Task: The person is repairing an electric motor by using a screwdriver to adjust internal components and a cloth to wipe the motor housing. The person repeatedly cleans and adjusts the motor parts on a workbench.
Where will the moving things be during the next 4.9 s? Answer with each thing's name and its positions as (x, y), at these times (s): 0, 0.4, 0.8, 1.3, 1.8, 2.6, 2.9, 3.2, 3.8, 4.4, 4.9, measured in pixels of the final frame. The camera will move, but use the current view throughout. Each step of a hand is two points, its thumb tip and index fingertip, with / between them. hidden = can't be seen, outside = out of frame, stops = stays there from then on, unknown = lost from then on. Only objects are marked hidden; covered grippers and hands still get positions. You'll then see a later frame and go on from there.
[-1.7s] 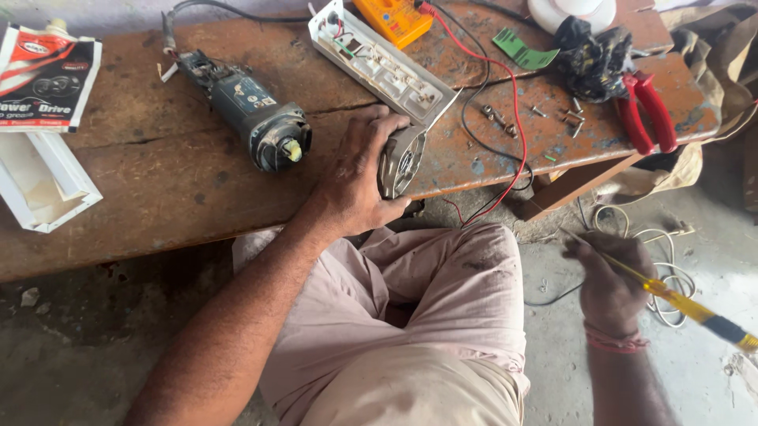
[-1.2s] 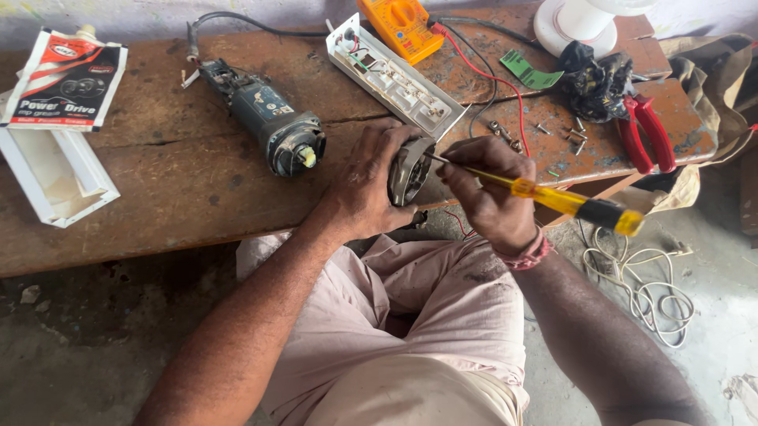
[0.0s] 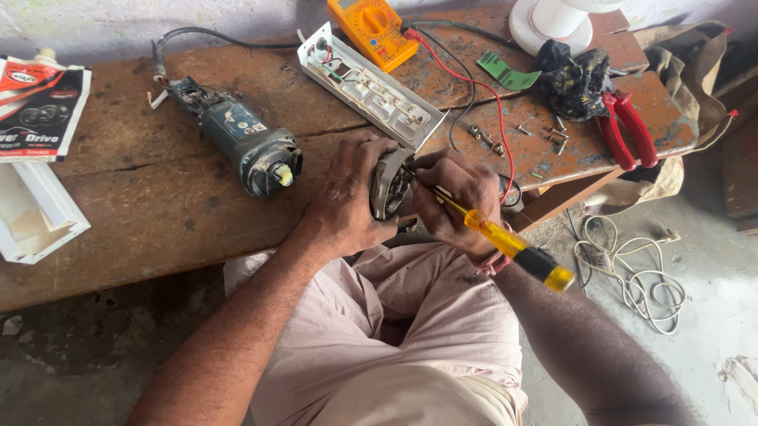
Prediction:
yellow-handled screwdriver: (488, 228) (508, 178) (494, 221) (499, 208) (505, 178) (494, 214) (501, 209) (496, 213) (509, 178) (511, 174) (504, 209)
right hand: (418, 181)/(428, 180) (433, 167)/(434, 170) (418, 182)/(426, 178) (420, 183)/(430, 185) (432, 169)/(441, 174) (418, 183)/(429, 184) (421, 183)/(432, 185) (419, 180)/(432, 185) (435, 169)/(447, 172) (417, 173)/(426, 176) (420, 173)/(428, 177)

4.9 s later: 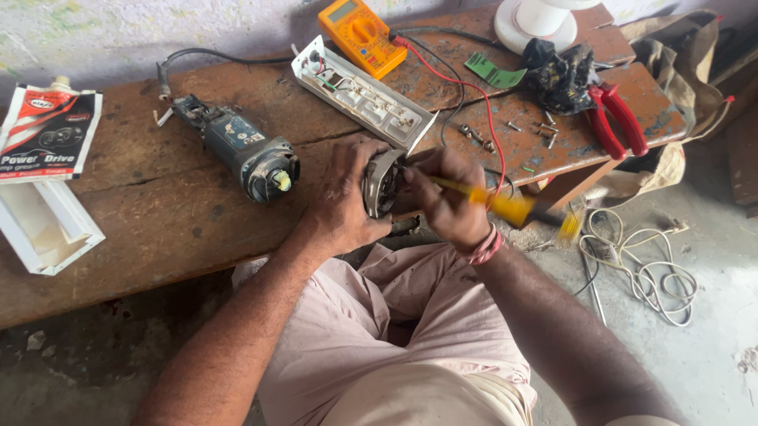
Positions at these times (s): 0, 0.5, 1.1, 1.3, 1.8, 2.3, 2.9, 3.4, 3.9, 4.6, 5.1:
grey metal gear housing: (381, 182) (382, 178) (382, 182) (380, 185) (381, 180) (385, 180) (386, 185) (392, 158) (381, 167) (372, 168) (371, 167)
yellow-handled screwdriver: (491, 200) (486, 166) (489, 197) (487, 201) (486, 202) (489, 203) (507, 184) (524, 186) (518, 186) (478, 199) (474, 193)
left hand: (392, 215)/(382, 143) (391, 215)/(383, 142) (394, 216)/(383, 143) (393, 215)/(383, 143) (394, 214)/(383, 146) (391, 216)/(384, 145) (395, 219)/(383, 143) (367, 199)/(408, 140) (384, 205)/(385, 132) (385, 210)/(372, 132) (392, 208)/(372, 131)
right hand: (409, 169)/(417, 172) (418, 162)/(419, 171) (418, 171)/(426, 176) (409, 179)/(423, 183) (410, 182)/(421, 183) (410, 179)/(423, 185) (435, 167)/(445, 173) (469, 156)/(470, 158) (464, 159)/(466, 160) (403, 173)/(409, 169) (396, 171)/(407, 175)

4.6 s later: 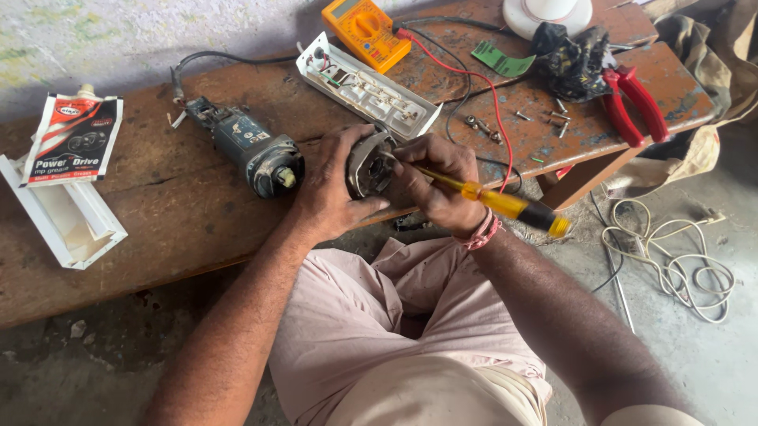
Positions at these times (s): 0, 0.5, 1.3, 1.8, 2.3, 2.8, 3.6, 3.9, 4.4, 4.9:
yellow-handled screwdriver: (476, 193) (472, 187) (463, 198) (476, 149) (467, 177) (469, 165) (472, 186) (466, 180) (467, 195) (473, 169)
right hand: (400, 169)/(406, 164) (393, 166)/(405, 170) (382, 172)/(395, 172) (388, 154)/(399, 159) (385, 164)/(399, 169) (385, 163)/(401, 168) (392, 159)/(406, 164) (379, 166)/(393, 170) (384, 172)/(397, 177) (388, 161)/(398, 169)

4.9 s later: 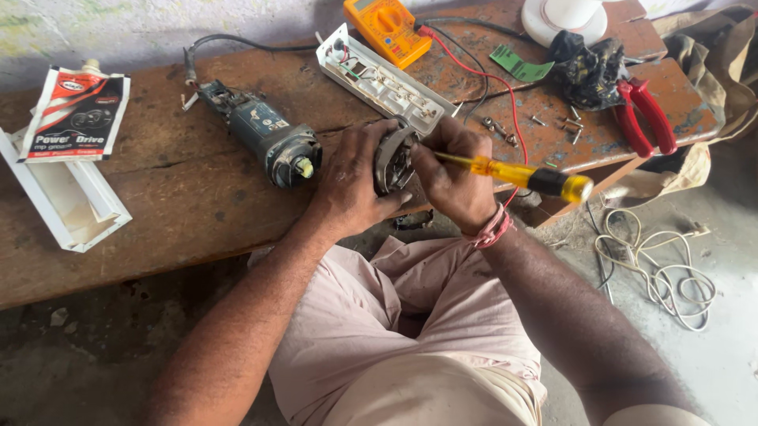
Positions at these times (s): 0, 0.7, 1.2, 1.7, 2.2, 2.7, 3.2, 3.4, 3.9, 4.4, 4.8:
yellow-handled screwdriver: (497, 169) (525, 195) (447, 225) (472, 214) (479, 201) (486, 198) (493, 210) (483, 203) (498, 187) (525, 178) (474, 218)
right hand: (412, 157)/(421, 165) (438, 157)/(444, 163) (405, 165)/(411, 163) (410, 163)/(419, 164) (400, 164)/(411, 172) (406, 162)/(415, 166) (420, 161)/(428, 162) (407, 162)/(413, 161) (411, 162)/(424, 163) (441, 161)/(450, 156) (418, 161)/(423, 154)

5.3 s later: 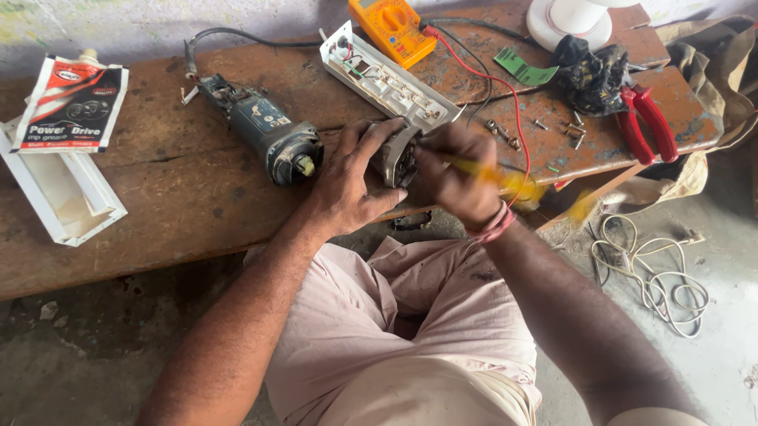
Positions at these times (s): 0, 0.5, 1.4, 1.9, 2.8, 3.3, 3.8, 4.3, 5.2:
grey metal gear housing: (398, 155) (397, 154) (397, 154) (407, 136) (394, 153) (402, 157) (400, 159) (391, 155) (397, 151)
yellow-handled screwdriver: (503, 179) (510, 176) (566, 178) (693, 348) (561, 390) stops
dark greasy cloth: (590, 76) (590, 76) (590, 76) (590, 76) (590, 76) (590, 76) (650, 26) (422, 158) (456, 181)
left hand: (402, 196)/(396, 119) (399, 195)/(394, 118) (396, 192)/(395, 118) (395, 188)/(422, 125) (383, 181)/(387, 114) (390, 181)/(395, 118) (397, 188)/(395, 122) stops
right hand: (420, 148)/(428, 151) (418, 151)/(426, 151) (457, 150)/(464, 157) (579, 283)/(584, 287) (513, 398)/(526, 406) (642, 105)/(665, 72) (665, 39)/(665, 27) (412, 178)/(412, 146) (472, 171)/(468, 144)

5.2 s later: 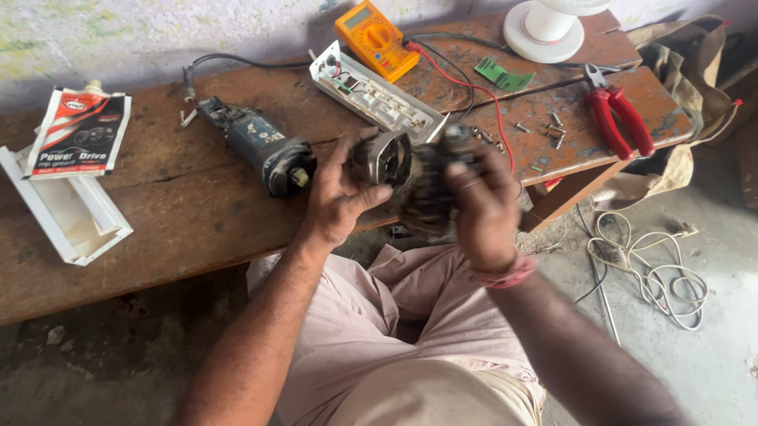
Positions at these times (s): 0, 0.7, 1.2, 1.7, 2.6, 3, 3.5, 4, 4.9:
dark greasy cloth: (438, 183) (419, 184) (398, 192) (469, 158) (455, 191) (417, 190) (456, 169) (408, 243) (417, 199)
right hand: (453, 173)/(448, 149) (442, 209)/(432, 190) (395, 218)/(386, 179) (465, 180)/(459, 166) (465, 184)/(471, 176) (407, 197)/(406, 189) (458, 178)/(460, 158) (422, 207)/(418, 205) (410, 189)/(414, 175)

